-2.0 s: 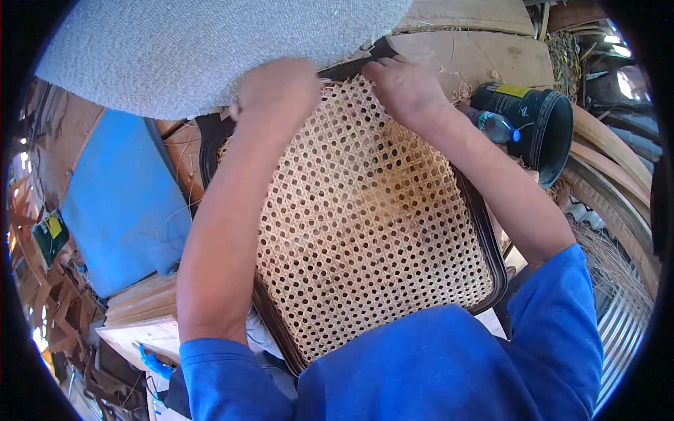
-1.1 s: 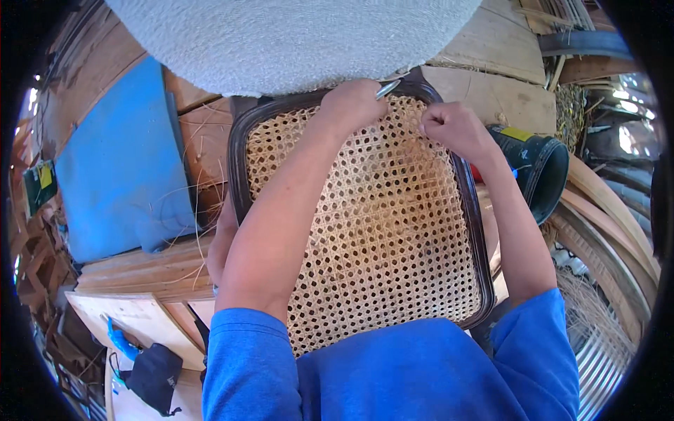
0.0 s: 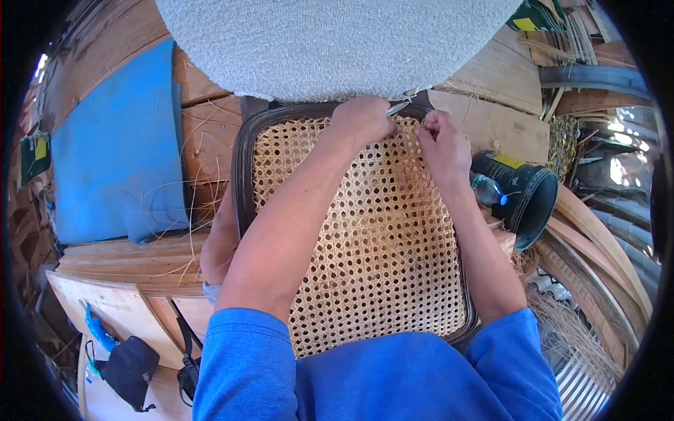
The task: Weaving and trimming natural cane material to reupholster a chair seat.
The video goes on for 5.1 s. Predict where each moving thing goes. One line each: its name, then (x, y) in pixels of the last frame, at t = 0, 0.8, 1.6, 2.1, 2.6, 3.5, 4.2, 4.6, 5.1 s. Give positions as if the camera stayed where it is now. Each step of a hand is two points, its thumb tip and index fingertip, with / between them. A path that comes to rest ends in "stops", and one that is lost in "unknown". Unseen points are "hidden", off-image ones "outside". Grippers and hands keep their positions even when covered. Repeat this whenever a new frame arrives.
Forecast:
small silver metal tool: (397, 107) (377, 95) (354, 83) (351, 71) (376, 116) hidden (362, 120) (355, 111) (303, 89)
thin cane strand: hidden (385, 112) (372, 105) (467, 101) (399, 112) hidden hidden (376, 117) (362, 108)
left hand: (393, 131)/(381, 126) (369, 106)/(360, 104) (353, 93)/(336, 92) (367, 73)/(349, 63) (371, 123)/(357, 124) (369, 133)/(355, 131) (358, 121)/(336, 128) (352, 114)/(332, 122) (301, 93)/(284, 102)
right hand: (425, 131)/(431, 121) (432, 144)/(429, 133) (383, 116)/(388, 108) (453, 113)/(444, 109) (414, 114)/(410, 111) (402, 119)/(400, 116) (394, 117)/(398, 110) (412, 124)/(408, 106) (407, 125)/(402, 111)

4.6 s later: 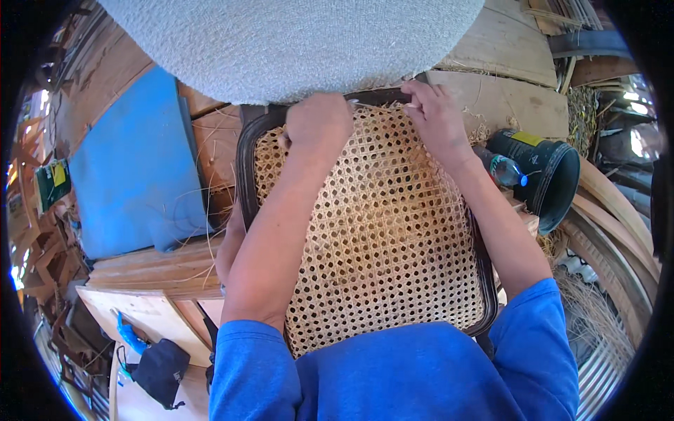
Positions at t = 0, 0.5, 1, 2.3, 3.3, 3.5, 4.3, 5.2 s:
small silver metal tool: (352, 103) (293, 90) (292, 74) hidden hidden hidden hidden (357, 93)
thin cane strand: (374, 106) (357, 99) (362, 98) (381, 107) (376, 107) (378, 107) hidden hidden
left hand: (349, 107)/(331, 117) (291, 94)/(278, 105) (290, 76)/(273, 97) (340, 104)/(337, 102) (363, 108)/(345, 106) (364, 109)/(346, 108) (346, 110)/(334, 106) (352, 106)/(341, 101)
right hand: (412, 108)/(405, 91) (408, 110)/(401, 96) (382, 103)/(374, 96) (397, 97)/(400, 98) (400, 104)/(403, 107) (403, 105)/(407, 109) (390, 97)/(392, 91) (392, 100)/(393, 102)

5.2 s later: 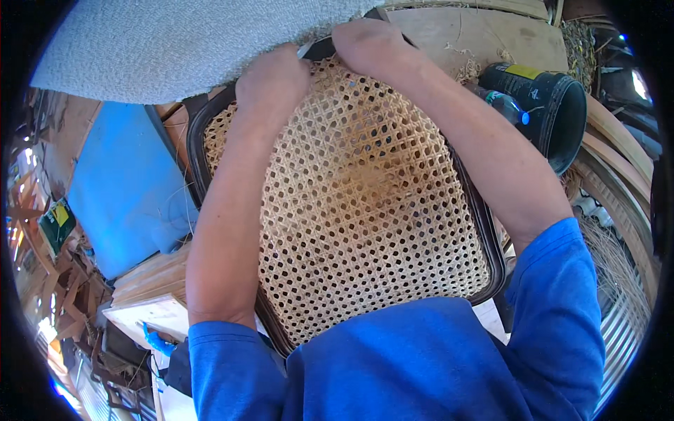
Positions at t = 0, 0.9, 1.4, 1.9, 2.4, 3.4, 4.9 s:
small silver metal tool: (304, 49) (305, 51) (233, 67) (310, 51) (312, 45) (308, 42) hidden
thin cane strand: hidden (324, 60) (288, 63) hidden hidden hidden hidden
left hand: (301, 65)/(289, 63) (284, 67)/(276, 60) (225, 83)/(215, 86) (290, 64)/(285, 55) (320, 60)/(303, 66) (316, 58)/(295, 60) (300, 47)/(271, 55)
right hand: (346, 48)/(350, 50) (350, 50)/(343, 41) (350, 54)/(346, 47) (365, 32)/(360, 25) (367, 40)/(361, 32) (352, 40)/(350, 36) (467, 272)/(471, 263)

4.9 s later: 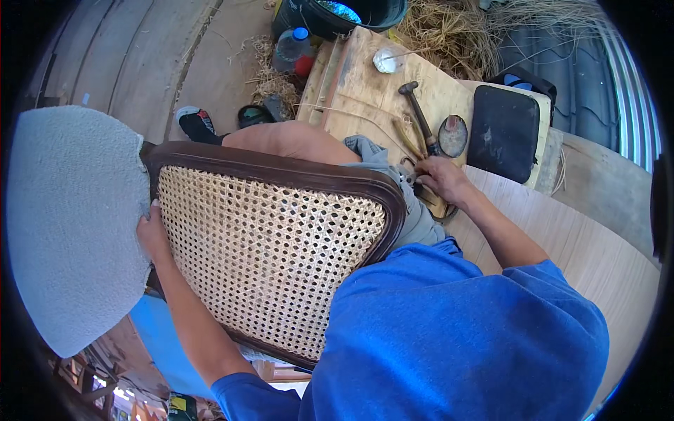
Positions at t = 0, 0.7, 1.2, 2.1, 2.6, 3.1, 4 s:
small silver metal tool: hidden hidden (157, 211) (159, 198) (158, 201) (152, 198) (153, 198)
thin cane strand: hidden (178, 192) (162, 199) (155, 182) (155, 186) (163, 193) (155, 188)
dark-handled scissors: (413, 174) (436, 157) (445, 155) (168, 163) (167, 166) (160, 179) (165, 182)
left hand: (154, 201)/(155, 216) (153, 216)/(150, 217) (160, 215)/(153, 209) (167, 209)/(159, 206) (164, 209)/(163, 207) (159, 205)/(161, 206) (158, 204)/(162, 207)
right hand: (422, 181)/(417, 169) (423, 168)/(417, 159) (443, 127)/(442, 114) (172, 167)/(172, 147) (169, 170)/(173, 149) (165, 190)/(170, 164) (171, 183)/(166, 170)

